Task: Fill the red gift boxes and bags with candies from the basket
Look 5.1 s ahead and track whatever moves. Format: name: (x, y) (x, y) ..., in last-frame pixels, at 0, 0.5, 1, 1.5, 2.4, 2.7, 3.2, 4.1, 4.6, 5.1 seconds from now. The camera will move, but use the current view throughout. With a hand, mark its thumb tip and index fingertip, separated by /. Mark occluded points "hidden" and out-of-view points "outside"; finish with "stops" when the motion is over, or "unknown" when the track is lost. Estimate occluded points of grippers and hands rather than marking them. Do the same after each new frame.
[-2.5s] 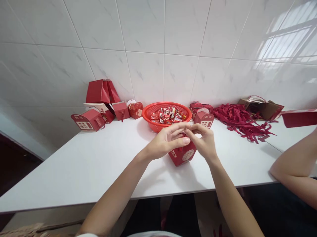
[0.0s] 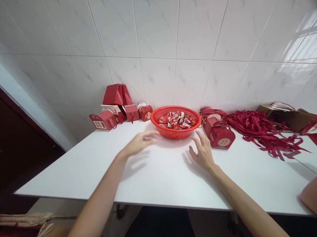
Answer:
red gift box with white interior and square label: (105, 120) (105, 120) (106, 121) (128, 125) (181, 153) (182, 155) (178, 155) (178, 151) stops
right hand: (192, 146)/(189, 137) (191, 146)/(188, 139) (191, 146)/(188, 140) (191, 146)/(189, 141) (197, 142)/(193, 150) (193, 148)/(188, 150) (195, 144)/(190, 139) (194, 142)/(192, 141) (202, 135)/(198, 136) (198, 137)/(196, 144)

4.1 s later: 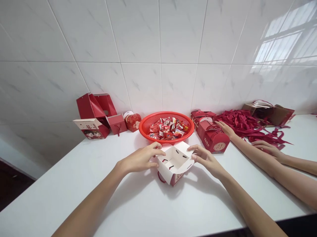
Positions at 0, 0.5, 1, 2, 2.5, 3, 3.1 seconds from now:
left hand: (158, 165)/(167, 158) (159, 146)/(161, 147) (157, 133)/(158, 130) (160, 135)/(164, 126) (168, 133)/(168, 127) stops
right hand: (191, 155)/(188, 152) (199, 145)/(194, 144) (194, 147)/(192, 154) (193, 150)/(193, 160) (193, 149)/(191, 156) (193, 149)/(192, 158) (193, 149)/(192, 158)

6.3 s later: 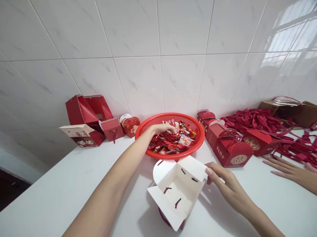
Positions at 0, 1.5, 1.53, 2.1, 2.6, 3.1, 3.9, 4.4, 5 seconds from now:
red gift box with white interior and square label: (178, 193) (173, 223) stops
red polka-dot candy packet: hidden (181, 133) (181, 133) (175, 130) (176, 129) (177, 131) (178, 139) (181, 137) (184, 141)
right hand: (207, 167)/(207, 180) (181, 131)/(186, 132) (182, 131)/(186, 132) (177, 129)/(182, 125) (171, 132)/(173, 132) (175, 135)/(176, 134) (172, 141)/(174, 138) (175, 140)/(176, 136) (178, 145)/(178, 140)

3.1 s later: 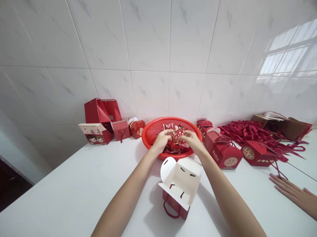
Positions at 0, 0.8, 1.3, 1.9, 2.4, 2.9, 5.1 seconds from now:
red polka-dot candy packet: (180, 134) (181, 140) (184, 138) (186, 141) (201, 144) (192, 160) (186, 166)
small red candy with gold edges: hidden (172, 144) (174, 141) (177, 142) (187, 145) (183, 169) (181, 199)
left hand: (173, 139)/(175, 132) (178, 138)/(177, 134) (179, 137)/(176, 137) (178, 139)/(177, 135) (182, 154)/(184, 155) (182, 159)/(186, 155) (179, 156)/(184, 141)
right hand: (178, 137)/(178, 137) (177, 141)/(177, 139) (179, 139)/(179, 138) (182, 143)/(181, 140) (196, 143)/(194, 140) (190, 165)/(190, 162) (186, 173)/(186, 153)

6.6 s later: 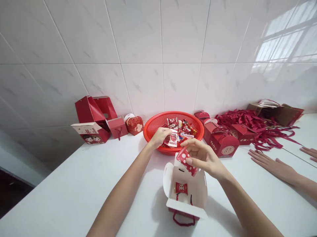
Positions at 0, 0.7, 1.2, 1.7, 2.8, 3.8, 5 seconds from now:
red polka-dot candy packet: (188, 161) (189, 162) (188, 163) (185, 167) (191, 194) stops
left hand: (173, 133)/(170, 136) (166, 121)/(163, 121) (175, 146)/(176, 147) unknown
right hand: (186, 159)/(182, 148) (187, 160)/(183, 150) (188, 161)/(183, 152) (184, 167)/(178, 159) (193, 142)/(193, 143) (187, 142)/(187, 144) (186, 144)/(185, 145)

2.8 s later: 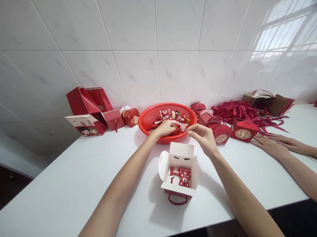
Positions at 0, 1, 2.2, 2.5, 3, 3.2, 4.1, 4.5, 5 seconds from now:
small pale pink candy packet: (183, 127) (180, 127) (181, 129) (181, 129) (180, 127) (179, 128) stops
left hand: (174, 129)/(181, 126) (175, 134)/(173, 132) unknown
right hand: (187, 131)/(187, 132) (181, 132)/(181, 134) stops

